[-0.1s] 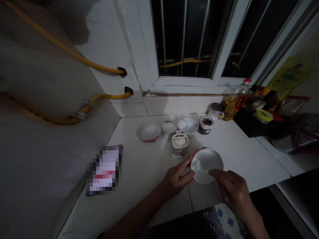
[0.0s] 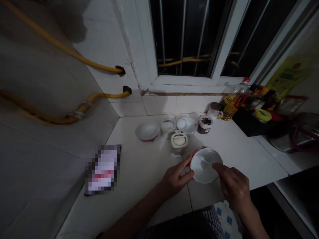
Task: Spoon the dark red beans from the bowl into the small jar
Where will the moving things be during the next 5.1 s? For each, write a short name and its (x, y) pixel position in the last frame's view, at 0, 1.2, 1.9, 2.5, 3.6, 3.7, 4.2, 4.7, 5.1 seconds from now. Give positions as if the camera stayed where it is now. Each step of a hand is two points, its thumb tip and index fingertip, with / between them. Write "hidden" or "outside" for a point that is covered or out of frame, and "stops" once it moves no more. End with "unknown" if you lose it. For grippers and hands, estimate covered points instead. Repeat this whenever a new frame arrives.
white bowl with red pattern: (206, 165) (204, 163) (205, 165) (204, 163) (201, 160) stops
small white plastic spoon: (207, 162) (202, 169) (202, 171) (208, 152) (205, 156) (204, 161) (205, 159) (200, 159) (200, 159)
left hand: (193, 174)/(195, 163) (192, 172)/(194, 160) (193, 174)/(200, 166) (198, 176)/(193, 170) (195, 174)/(193, 167) (195, 174)/(193, 166) (197, 174)/(194, 158) (194, 173)/(191, 160) (166, 147)/(165, 137)
right hand: (223, 174)/(212, 168) (219, 182)/(210, 177) (212, 174)/(208, 173) (221, 157)/(217, 156) (216, 156)/(214, 155) (214, 158)/(211, 158) (213, 163)/(212, 158) (227, 153)/(223, 146) (208, 131)/(208, 122)

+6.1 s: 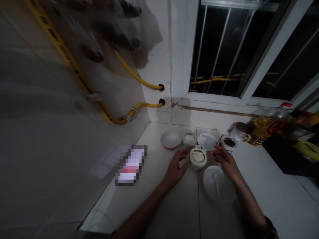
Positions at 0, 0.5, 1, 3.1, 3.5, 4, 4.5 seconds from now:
small flip-lid jar of red beans: (228, 144) (228, 144) (228, 144) hidden (258, 155) stops
white bowl with red pattern: (208, 141) (208, 141) (208, 141) (208, 141) (208, 141) (213, 142) (247, 168)
left hand: (187, 163)/(188, 152) (199, 138)/(201, 131) (197, 164)/(201, 160) (187, 164)/(185, 150) (196, 170)/(191, 150) stops
right hand: (214, 154)/(213, 148) (235, 147)/(233, 145) (232, 148)/(230, 146) unknown

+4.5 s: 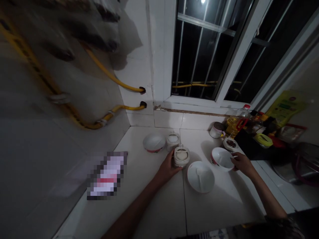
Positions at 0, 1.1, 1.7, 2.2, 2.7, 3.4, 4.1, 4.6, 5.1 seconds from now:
small jar of cream-colored powder: (181, 157) (182, 157) (181, 156) (183, 155) (183, 155) (181, 156) (132, 138) (160, 138) (165, 138)
white bowl with red pattern: (223, 159) hidden hidden (231, 172) stops
small jar of white powder: (172, 140) (170, 140) (169, 141) (185, 136) (195, 141) (203, 143) (205, 141) stops
white bowl with red pattern: (154, 142) (154, 142) (154, 142) (154, 142) (154, 142) (154, 142) (170, 141) (182, 141) (182, 140)
left hand: (181, 167)/(176, 149) (184, 167)/(178, 147) (183, 167)/(177, 148) (184, 168)/(177, 147) (184, 169)/(177, 142) (186, 169)/(182, 149) (142, 145)/(129, 133) (165, 144)/(156, 133) (170, 143)/(161, 133)
right hand: (231, 159)/(230, 157) (170, 147)/(167, 130) (172, 150)/(165, 133) (185, 145)/(183, 132) (195, 148)/(191, 136) (200, 143)/(196, 123) unknown

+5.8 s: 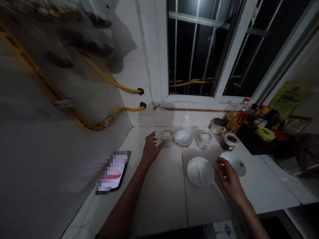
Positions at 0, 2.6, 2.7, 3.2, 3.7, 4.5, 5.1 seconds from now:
white bowl with red pattern: (200, 172) (155, 143) stops
small jar of cream-colored powder: (167, 138) (169, 140) (171, 141) (174, 141) stops
small flip-lid jar of red beans: (230, 141) (230, 141) (230, 141) (230, 141) (230, 141) (226, 140) (183, 160)
left hand: (165, 143)/(157, 132) (150, 140)/(149, 140) unknown
right hand: (217, 168)/(217, 160) (170, 146)/(163, 127) (172, 146)/(164, 128) (191, 126)/(192, 117) (232, 146)/(233, 131) (221, 149)/(229, 126) (182, 174)/(187, 142)

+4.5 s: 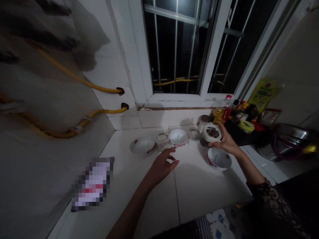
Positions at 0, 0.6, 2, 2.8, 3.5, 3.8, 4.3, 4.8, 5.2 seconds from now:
small flip-lid jar of red beans: (211, 135) (172, 159) (171, 159) (171, 159) (171, 159) (171, 160) (170, 158) (171, 160) (174, 161)
white bowl with red pattern: (219, 159) (219, 159) (203, 166) (188, 179) stops
small white plastic spoon: (216, 159) (216, 159) (216, 159) (216, 159) (187, 167) (190, 161) (180, 150) (180, 139) (178, 140)
right hand: (208, 144)/(214, 121) (172, 173)/(175, 141) (210, 159)/(207, 159) (201, 153)/(204, 160) (192, 174)/(189, 178) (192, 166)/(188, 165) (175, 159)/(173, 152) (174, 140)/(175, 144) (171, 143)/(174, 145)

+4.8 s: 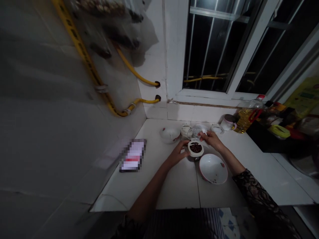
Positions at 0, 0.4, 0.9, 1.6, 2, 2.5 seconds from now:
small flip-lid jar of red beans: (195, 149) (196, 152) (196, 151) (195, 149) (201, 146) (206, 152)
small white plastic spoon: (204, 133) (203, 133) (219, 137) (222, 157) (222, 151) (225, 150)
left hand: (191, 152)/(190, 142) (191, 140)/(194, 139) (191, 140)/(191, 143) (191, 137)/(192, 138) (199, 137)/(201, 135) (210, 146)/(209, 144)
right hand: (199, 132)/(198, 137) (197, 134)/(197, 137) (212, 137)/(210, 143) (215, 157)/(215, 159) (217, 150)/(216, 155) (221, 149)/(220, 154)

